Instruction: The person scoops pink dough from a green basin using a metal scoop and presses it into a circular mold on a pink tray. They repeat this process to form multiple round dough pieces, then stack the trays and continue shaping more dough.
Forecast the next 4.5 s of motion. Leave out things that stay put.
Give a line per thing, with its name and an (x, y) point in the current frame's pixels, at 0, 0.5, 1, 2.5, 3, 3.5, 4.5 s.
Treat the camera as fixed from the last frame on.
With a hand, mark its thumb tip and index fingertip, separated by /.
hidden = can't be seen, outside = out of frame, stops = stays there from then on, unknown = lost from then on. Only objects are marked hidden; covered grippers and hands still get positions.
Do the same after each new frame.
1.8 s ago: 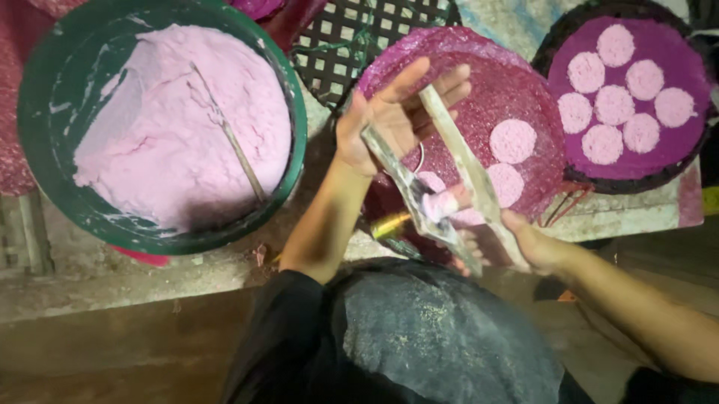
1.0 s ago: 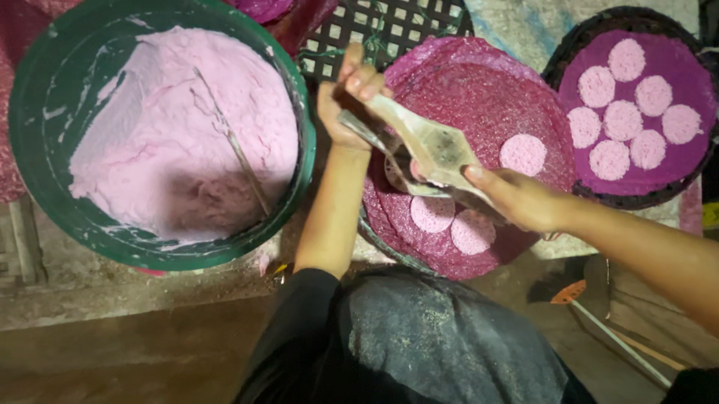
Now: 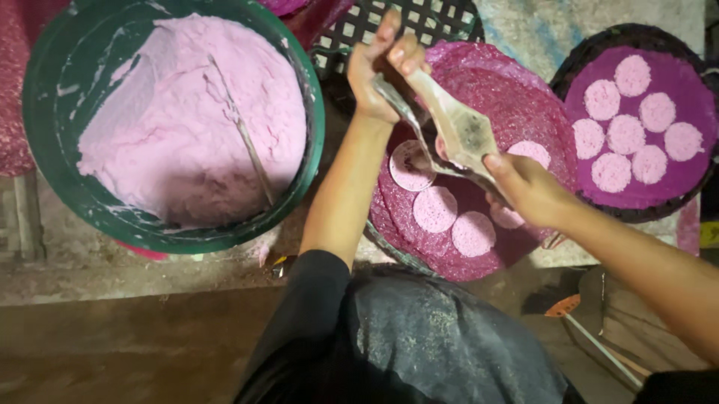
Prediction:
hinged dough press with brass barrel: (455, 140) (442, 147) (564, 186) (522, 203) (488, 176) (483, 157) (495, 158)
thin circular ring mold: (412, 165) (412, 165) (411, 166) (468, 190) stops
left hand: (378, 44)/(385, 39) (361, 37)/(384, 22) (405, 193)/(410, 120) (460, 88)/(497, 115) (424, 94)/(431, 116) (428, 71)/(432, 92) (441, 90)/(460, 102)
right hand: (491, 159)/(489, 195) (477, 175)/(451, 159) (579, 247)/(542, 197) (547, 222)/(520, 254) (519, 193)/(514, 221) (509, 179)/(507, 193) (528, 191)/(515, 195)

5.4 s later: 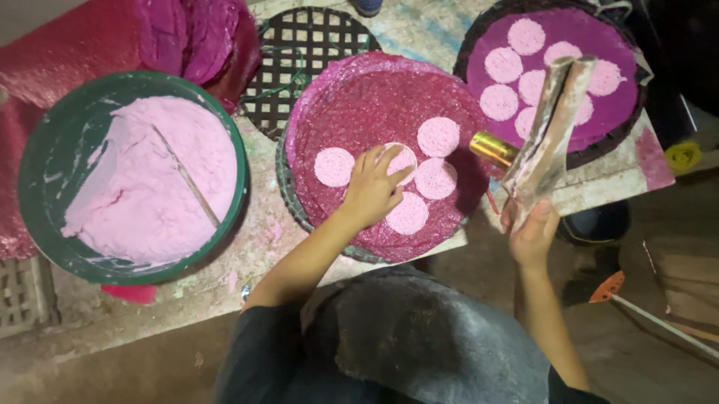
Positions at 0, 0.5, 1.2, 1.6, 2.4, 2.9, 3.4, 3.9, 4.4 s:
hinged dough press with brass barrel: (537, 159) (556, 161) (372, 273) (260, 370) (69, 211) (70, 200) (66, 200) (15, 214) (116, 210)
thin circular ring mold: (397, 164) (397, 162) (358, 123) stops
long thin dough spatula: (185, 176) (185, 176) (185, 176) (185, 176) (183, 170) (162, 171) (139, 172) (112, 174) (73, 238)
left hand: (400, 189)/(415, 167) (402, 189)/(386, 128) (386, 302)/(414, 242) (257, 356)/(270, 325) (109, 224)/(105, 218) (103, 206)/(91, 202) (101, 205)/(68, 193) (41, 214)/(11, 201) (137, 221)/(122, 198)
right hand: (552, 204)/(512, 201) (567, 204)/(526, 209) (428, 288)/(445, 239) (285, 357)/(305, 308) (192, 175)/(197, 144) (195, 97)/(199, 91) (170, 141)/(170, 136) (164, 157)/(166, 156) (149, 213)/(144, 207)

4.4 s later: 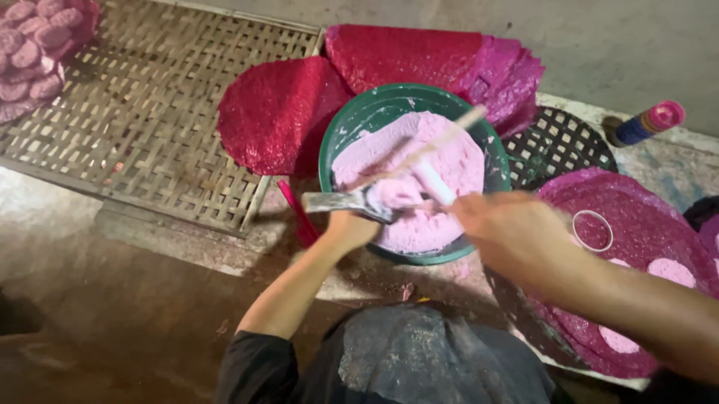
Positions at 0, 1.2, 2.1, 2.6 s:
hinged dough press with brass barrel: (388, 189) (355, 173) (336, 128) (516, 257)
long thin dough spatula: (425, 206) (434, 180) (428, 205) (443, 189)
left hand: (400, 207)/(396, 181) (386, 194)/(378, 169) (348, 148)/(341, 129) (478, 288)/(488, 254)
right hand: (479, 219)/(470, 210) (490, 212)/(475, 196) (447, 222)/(437, 203) (664, 246)/(656, 162)

